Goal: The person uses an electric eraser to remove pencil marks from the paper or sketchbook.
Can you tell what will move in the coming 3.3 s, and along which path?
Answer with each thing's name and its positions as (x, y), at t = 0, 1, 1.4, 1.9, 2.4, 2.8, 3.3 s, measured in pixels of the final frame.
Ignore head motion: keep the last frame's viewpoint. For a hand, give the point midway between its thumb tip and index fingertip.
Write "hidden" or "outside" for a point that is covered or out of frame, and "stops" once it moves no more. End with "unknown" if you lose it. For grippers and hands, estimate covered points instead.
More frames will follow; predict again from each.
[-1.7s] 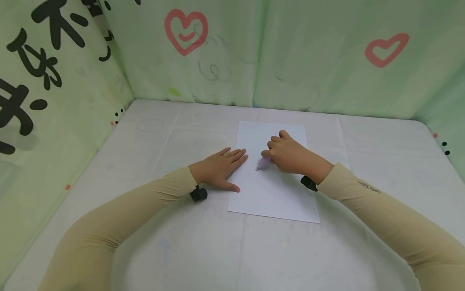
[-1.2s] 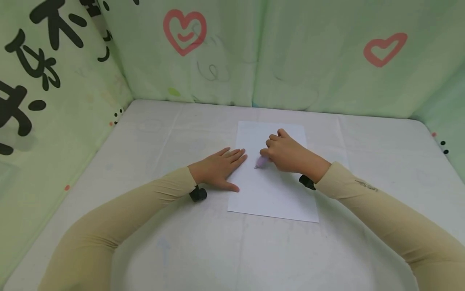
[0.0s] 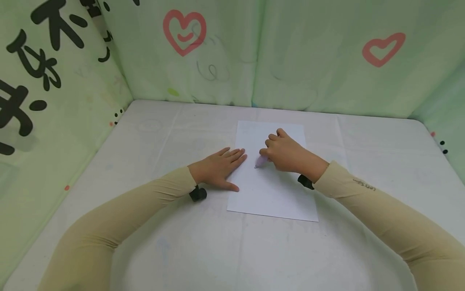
light purple electric eraser: (262, 161) (266, 161) (277, 161) (268, 160) (286, 163) (308, 156) (356, 155)
right hand: (272, 159) (277, 158) (286, 158) (279, 158) (297, 160) (316, 158) (361, 158)

